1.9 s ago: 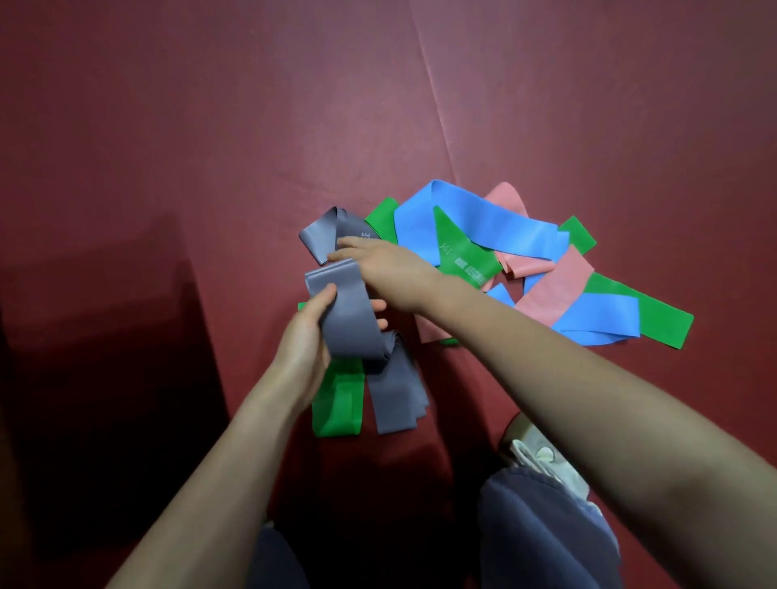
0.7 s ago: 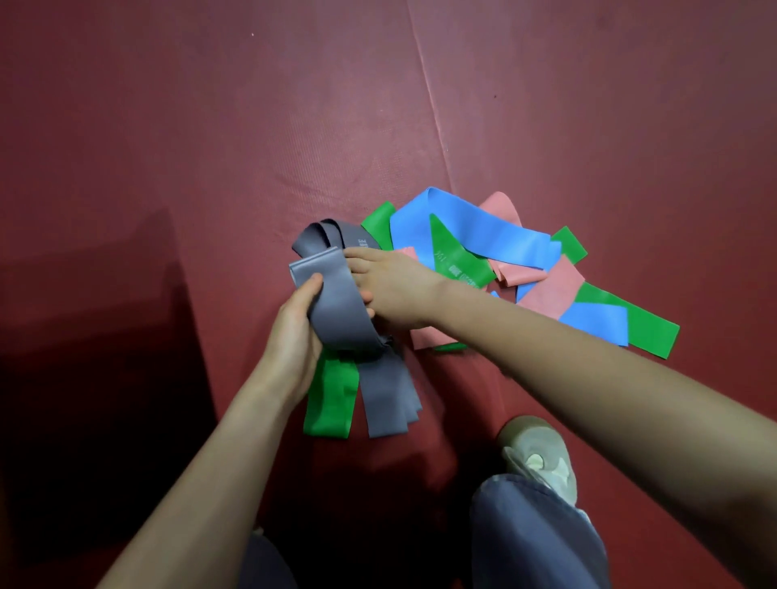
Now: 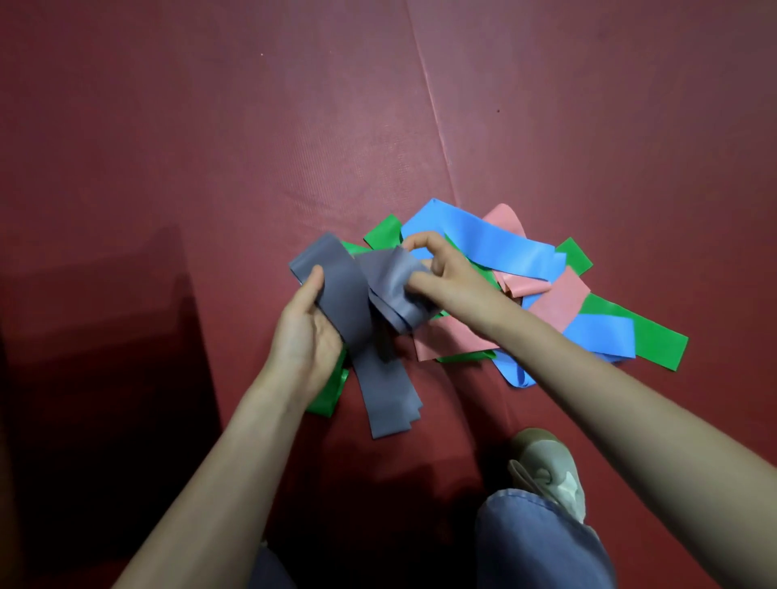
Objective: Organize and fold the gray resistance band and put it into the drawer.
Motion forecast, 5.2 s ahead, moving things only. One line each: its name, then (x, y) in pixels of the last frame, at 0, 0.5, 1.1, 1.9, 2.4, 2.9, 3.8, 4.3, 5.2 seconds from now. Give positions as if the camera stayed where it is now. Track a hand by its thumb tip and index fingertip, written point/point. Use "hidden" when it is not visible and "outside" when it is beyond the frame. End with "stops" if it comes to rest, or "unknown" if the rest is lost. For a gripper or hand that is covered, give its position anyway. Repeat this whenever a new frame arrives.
gray resistance bands: (361, 318) (372, 316) (370, 313) (364, 312) (351, 287) (419, 220) (531, 84) hidden outside
left hand: (325, 266)/(359, 262) (347, 275)/(377, 271) (333, 255)/(361, 254) (327, 239)/(378, 256) (328, 226)/(357, 225) (440, 148)/(474, 164) unknown
right hand: (407, 283)/(399, 257) (387, 258)/(389, 293) (399, 261)/(404, 272) (360, 269)/(385, 270) (360, 304)/(367, 293) (414, 309)/(421, 290) (694, 514)/(737, 531) unknown

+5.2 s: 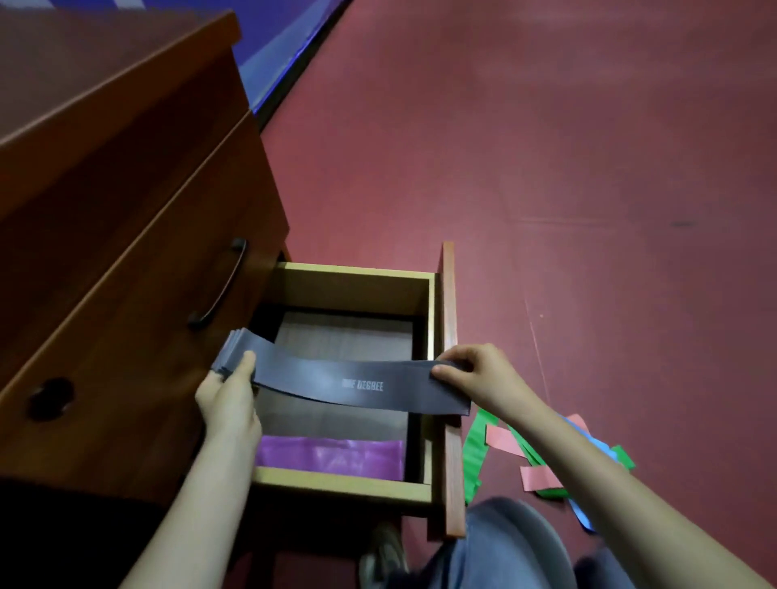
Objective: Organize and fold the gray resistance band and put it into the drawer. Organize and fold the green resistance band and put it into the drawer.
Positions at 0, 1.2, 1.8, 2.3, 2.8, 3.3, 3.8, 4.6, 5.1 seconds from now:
gray resistance bands: (344, 381) (319, 419) (322, 426) (323, 428) (299, 425) (299, 425) hidden hidden hidden
green resistance bands: (475, 452) (475, 452) (475, 452) (475, 452) (475, 452) (475, 452) (475, 452) (475, 452) (521, 439)
right hand: (432, 364)/(433, 364) (386, 395)/(388, 396) (398, 405)/(397, 394) (393, 402)/(387, 374) (529, 342)/(525, 343) (632, 423)/(621, 419) (565, 453)/(557, 452) (527, 471)/(518, 468) (522, 462)/(516, 452)

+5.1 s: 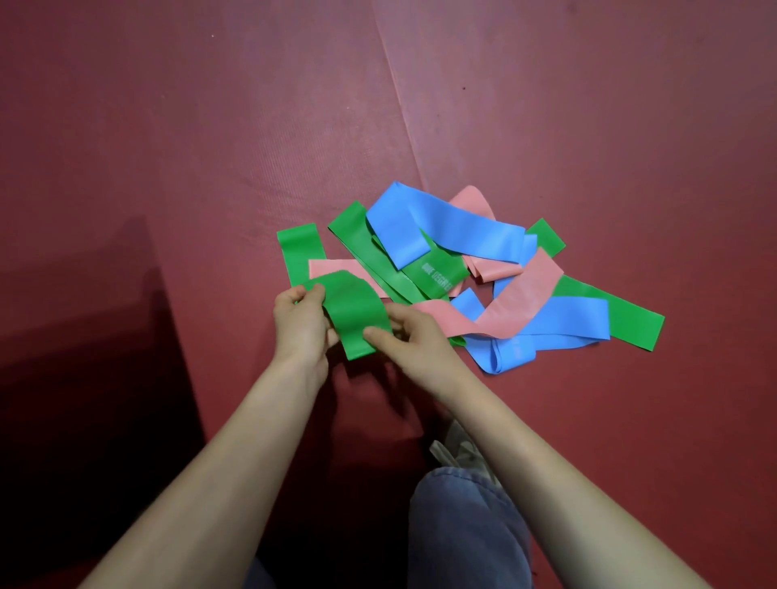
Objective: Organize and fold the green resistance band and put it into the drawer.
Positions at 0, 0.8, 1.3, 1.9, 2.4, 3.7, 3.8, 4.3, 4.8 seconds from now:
green resistance bands: (344, 304) (389, 274) (376, 255) (355, 320) (355, 327) (394, 291) (401, 293) (399, 302) (387, 302)
left hand: (322, 286)/(322, 281) (403, 284)/(412, 251) (388, 207)/(413, 223) (349, 249)/(369, 250) (363, 264)/(383, 267) (392, 241)/(411, 239) (401, 242)/(418, 244) (406, 259)/(424, 256) (384, 246)/(409, 242)
right hand: (364, 333)/(355, 313) (404, 267)/(397, 278) (355, 322)/(344, 310) (408, 322)/(397, 310) (464, 352)/(455, 340) (469, 271)/(488, 264) (452, 287)/(476, 274) (429, 259)/(437, 251) (430, 266)/(437, 266)

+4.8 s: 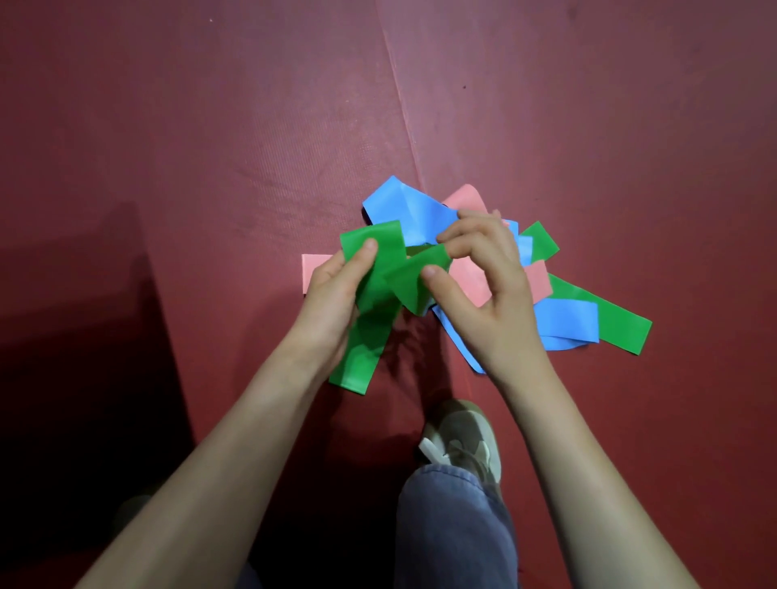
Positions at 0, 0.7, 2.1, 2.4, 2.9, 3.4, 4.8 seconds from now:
green resistance bands: (380, 298) (391, 283) (380, 274) (376, 272) (361, 265) (347, 277) (394, 321)
left hand: (380, 240)/(405, 238) (377, 224)/(403, 220) (363, 196)/(404, 199) (357, 176)/(401, 185) (339, 204)/(374, 208) (319, 228)/(350, 233) (386, 296)/(412, 294)
right hand: (426, 262)/(433, 262) (411, 249)/(414, 238) (386, 273)/(406, 262) (374, 329)/(370, 318) (434, 295)/(433, 270) (422, 285)/(445, 291) (430, 353)/(403, 334)

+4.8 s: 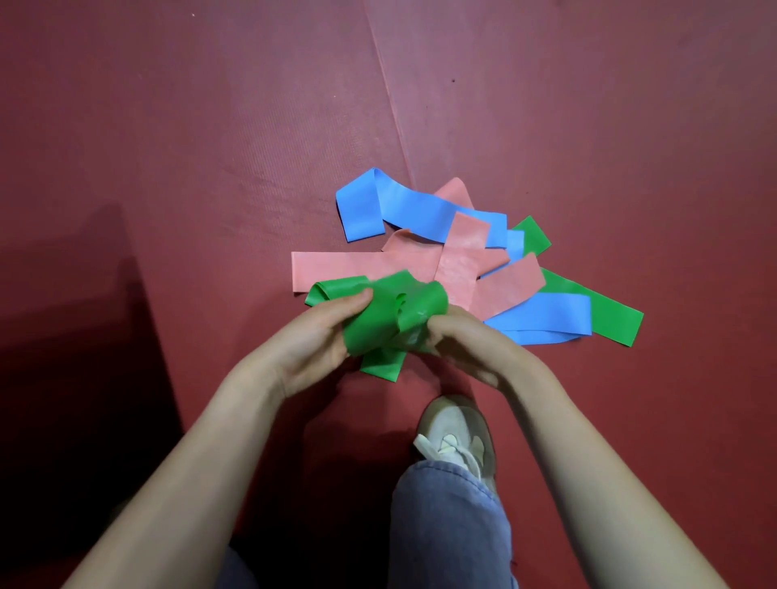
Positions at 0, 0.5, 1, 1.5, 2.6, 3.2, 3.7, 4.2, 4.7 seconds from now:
green resistance bands: (386, 318) (397, 336) (378, 301) (376, 299) (346, 270) (399, 263) (393, 267) (375, 257) (369, 263)
left hand: (377, 293)/(403, 291) (391, 314)/(415, 323) (352, 249)/(374, 241) (365, 243)/(398, 239) (317, 192)/(353, 186) (396, 205)/(429, 197) (374, 211)/(405, 204) (351, 200)/(374, 184) (370, 202)/(392, 189)
right hand: (422, 350)/(395, 332) (411, 260)/(395, 270) (385, 258)/(383, 259) (383, 239)/(386, 239) (361, 327)/(344, 301) (535, 247)/(546, 232) (529, 235)/(535, 226) (395, 207)/(392, 179) (359, 217)/(389, 146)

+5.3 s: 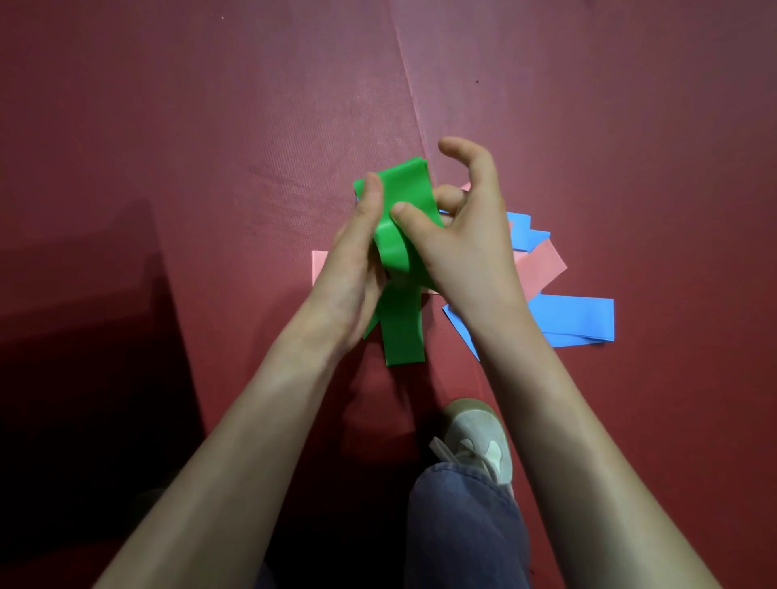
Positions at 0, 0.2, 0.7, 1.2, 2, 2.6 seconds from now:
green resistance bands: (401, 257) (400, 251) (507, 24) hidden hidden hidden
left hand: (375, 169)/(455, 192) (395, 173)/(429, 171) outside unknown
right hand: (391, 205)/(428, 139) (394, 190)/(431, 126) outside unknown

